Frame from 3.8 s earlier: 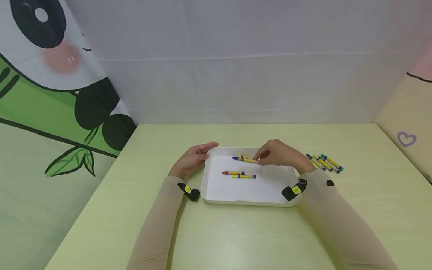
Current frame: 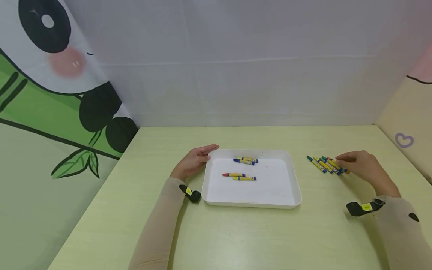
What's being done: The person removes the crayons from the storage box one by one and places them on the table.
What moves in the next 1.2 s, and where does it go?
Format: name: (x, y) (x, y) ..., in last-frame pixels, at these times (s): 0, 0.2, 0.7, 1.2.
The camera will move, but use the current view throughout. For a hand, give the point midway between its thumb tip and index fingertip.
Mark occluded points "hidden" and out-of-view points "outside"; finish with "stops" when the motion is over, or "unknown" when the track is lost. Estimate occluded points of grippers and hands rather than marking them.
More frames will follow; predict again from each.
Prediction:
orange crayon with yellow wrapper: (339, 166) (341, 154) (341, 154) hidden
right hand: (328, 160) (322, 151) (300, 137) (272, 144)

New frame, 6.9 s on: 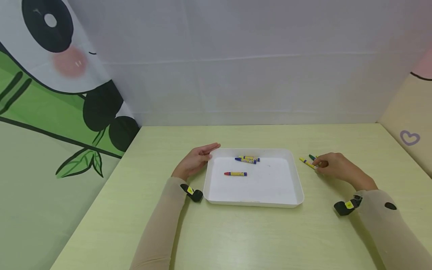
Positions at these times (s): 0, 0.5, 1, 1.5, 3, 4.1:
right hand: (307, 168) (306, 165) (298, 156) (284, 152) (238, 173) (239, 173)

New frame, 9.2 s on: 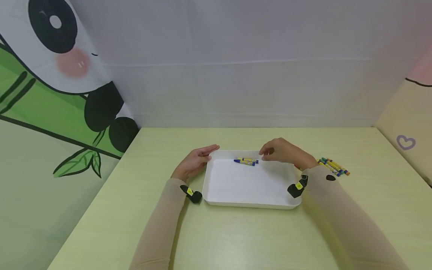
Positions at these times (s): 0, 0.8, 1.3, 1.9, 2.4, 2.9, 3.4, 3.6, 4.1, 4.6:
blue crayon with yellow wrapper: (244, 162) (244, 162) (249, 159) (248, 162) (251, 156) (266, 147) (289, 140) (297, 137) (317, 138) (337, 139)
left hand: (209, 152) (213, 149) (213, 149) (212, 149) (212, 149) (213, 147) (215, 145) unknown
right hand: (256, 158) (249, 161) (249, 162) (249, 162) (252, 157) (269, 149) (291, 142) (299, 140) (317, 142) (336, 145)

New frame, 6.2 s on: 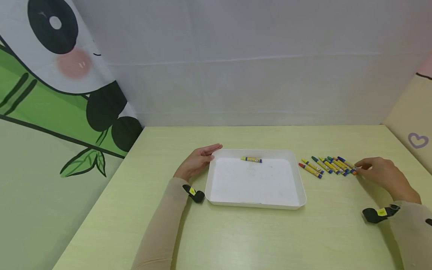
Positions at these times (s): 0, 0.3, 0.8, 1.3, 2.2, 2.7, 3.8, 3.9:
right hand: (348, 169) (342, 164) (312, 147) (279, 146) (256, 156) (252, 160) (254, 159) (256, 158)

